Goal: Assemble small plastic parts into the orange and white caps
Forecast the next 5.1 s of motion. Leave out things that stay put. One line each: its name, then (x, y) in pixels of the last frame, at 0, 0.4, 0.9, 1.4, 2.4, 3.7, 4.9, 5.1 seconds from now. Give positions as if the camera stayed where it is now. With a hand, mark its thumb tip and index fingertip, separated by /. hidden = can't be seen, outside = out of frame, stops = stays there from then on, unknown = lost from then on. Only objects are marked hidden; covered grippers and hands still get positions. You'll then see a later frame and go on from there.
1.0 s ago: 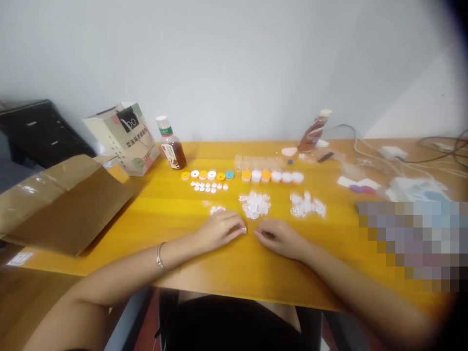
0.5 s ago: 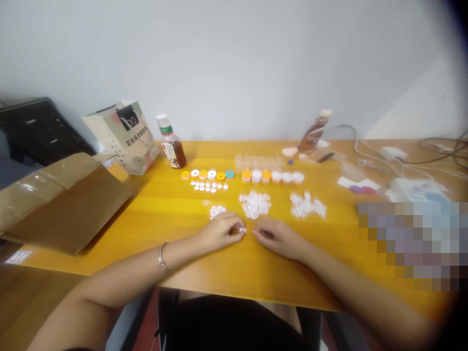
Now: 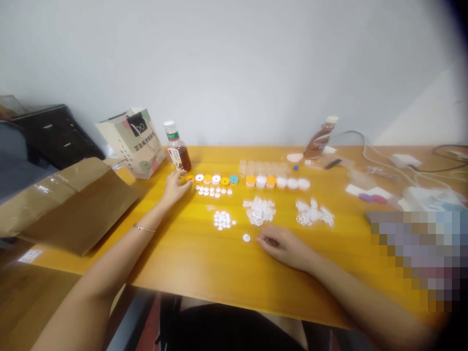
orange cap with center hole: (189, 177) (190, 178) (247, 233) (248, 237) stops
left hand: (193, 180)/(189, 173) (195, 179)/(191, 176) (250, 246)/(256, 227) (249, 248)/(251, 232) (249, 245)/(250, 229) (217, 213)/(218, 210) (246, 237)/(252, 236) (243, 239)/(251, 234)
right hand: (260, 238)/(270, 248) (260, 238)/(270, 248) (262, 239)/(266, 246) (265, 239)/(266, 245) (254, 246)/(249, 237) (262, 235)/(256, 231) (252, 243)/(249, 231) (252, 243)/(248, 231)

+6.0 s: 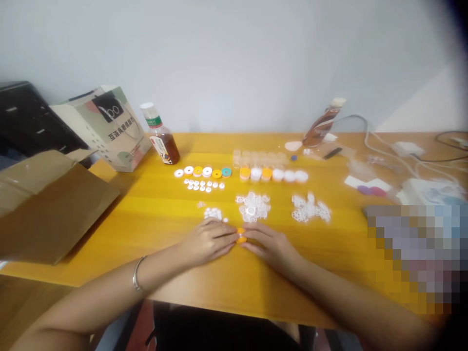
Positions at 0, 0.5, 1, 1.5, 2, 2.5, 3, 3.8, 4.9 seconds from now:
tiny white round part: (226, 219) (226, 219) (227, 221) (228, 222) (240, 234) stops
left hand: (232, 245)/(243, 237) (233, 246)/(243, 239) (227, 227)/(232, 223) (228, 222)/(227, 222) (236, 234)/(238, 231) (236, 234)/(240, 234) (234, 241)/(242, 235) (228, 240)/(245, 238) (213, 220)/(214, 218)

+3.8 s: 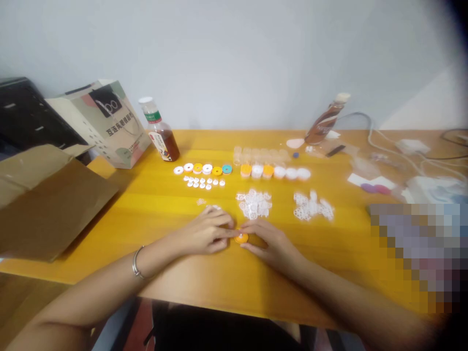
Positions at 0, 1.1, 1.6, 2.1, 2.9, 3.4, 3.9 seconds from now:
tiny white round part: hidden (212, 216) (238, 238) (239, 238) (240, 238) (240, 237) (241, 234)
left hand: (229, 238)/(246, 236) (213, 217)/(215, 215) (234, 239)/(238, 236) (238, 240)/(242, 237) (239, 236)/(243, 233) (241, 233)/(244, 232) (237, 229)/(244, 224)
right hand: (245, 242)/(240, 235) (245, 241)/(242, 232) (245, 240)/(240, 231) (245, 240)/(241, 233) (245, 241)/(241, 231) (243, 242)/(242, 228) (244, 236)/(242, 223)

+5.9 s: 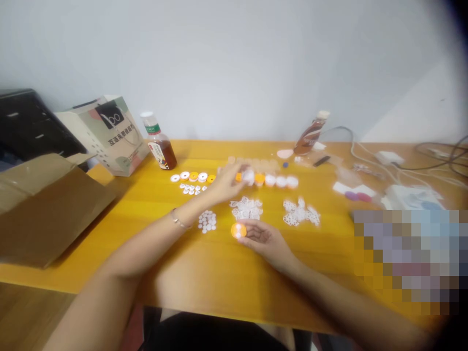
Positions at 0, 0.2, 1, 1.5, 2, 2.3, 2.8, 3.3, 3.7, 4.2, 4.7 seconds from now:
white round cap: (248, 175) (232, 195) (232, 218) (236, 225) (237, 229) (237, 230) (236, 234) (233, 238) (237, 245) stops
translucent plastic clip part: hidden hidden hidden hidden hidden hidden hidden hidden (286, 216) (283, 212) (241, 211)
left hand: (248, 180)/(252, 166) (231, 200)/(237, 185) (229, 220)/(233, 212) (237, 231)/(242, 218) (238, 236)/(245, 221) (237, 237)/(246, 222) (238, 245)/(246, 229) (234, 245)/(244, 236) (241, 256)/(246, 242) (230, 223)/(237, 218) (234, 221)/(239, 220)
right hand: (240, 239)/(238, 224) (241, 236)/(239, 221) (242, 231)/(240, 215) (240, 235)/(237, 218) (240, 237)/(238, 219) (241, 236)/(242, 221) (242, 238)/(244, 224) (279, 207)/(284, 210) (288, 221)/(294, 218) (279, 213)/(291, 221) (239, 208)/(238, 212)

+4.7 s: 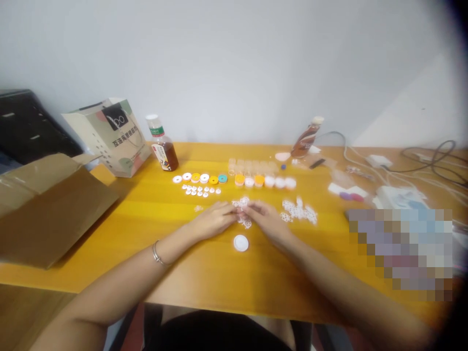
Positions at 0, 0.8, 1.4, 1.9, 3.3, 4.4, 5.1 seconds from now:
translucent plastic clip part: (244, 210) (250, 209) (244, 214) (241, 216) (241, 217) (240, 219) (245, 215)
left hand: (236, 220)/(241, 219) (237, 216)/(235, 216) (235, 212)/(237, 203) (235, 214)/(240, 207) (236, 216)/(245, 209) (238, 216)/(241, 212) (223, 227)/(227, 228)
right hand: (242, 207)/(241, 211) (253, 204)/(251, 207) (246, 213)/(244, 213) (243, 217)/(236, 216) (241, 222)/(237, 221) (245, 217)/(241, 219) (247, 213)/(250, 215)

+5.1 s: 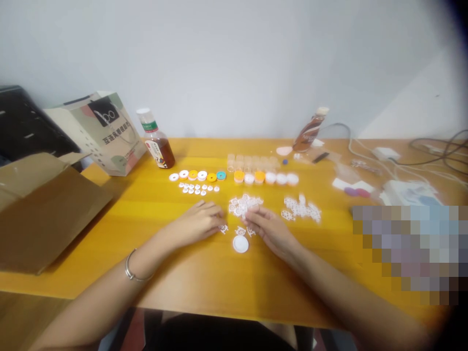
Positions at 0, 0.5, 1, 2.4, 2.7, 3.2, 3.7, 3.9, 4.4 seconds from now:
translucent plastic clip part: (244, 214) (244, 215) (241, 215) (239, 218) (238, 217) (237, 225) (241, 240) stops
small white plastic clip part: (224, 228) (230, 221) (232, 216) (237, 218) (237, 216) (235, 225) hidden hidden hidden
left hand: (221, 228)/(226, 228) (226, 226)/(231, 225) (229, 220)/(238, 211) (231, 217)/(245, 211) (237, 215)/(241, 206) (238, 226)/(239, 222) (243, 243)/(246, 242) (243, 247)/(245, 249) (240, 244)/(243, 244)
right hand: (246, 213)/(250, 214) (245, 215)/(249, 214) (243, 217)/(246, 215) (241, 221)/(242, 222) (241, 222)/(242, 223) (244, 260)/(242, 235) (243, 253)/(245, 246) stops

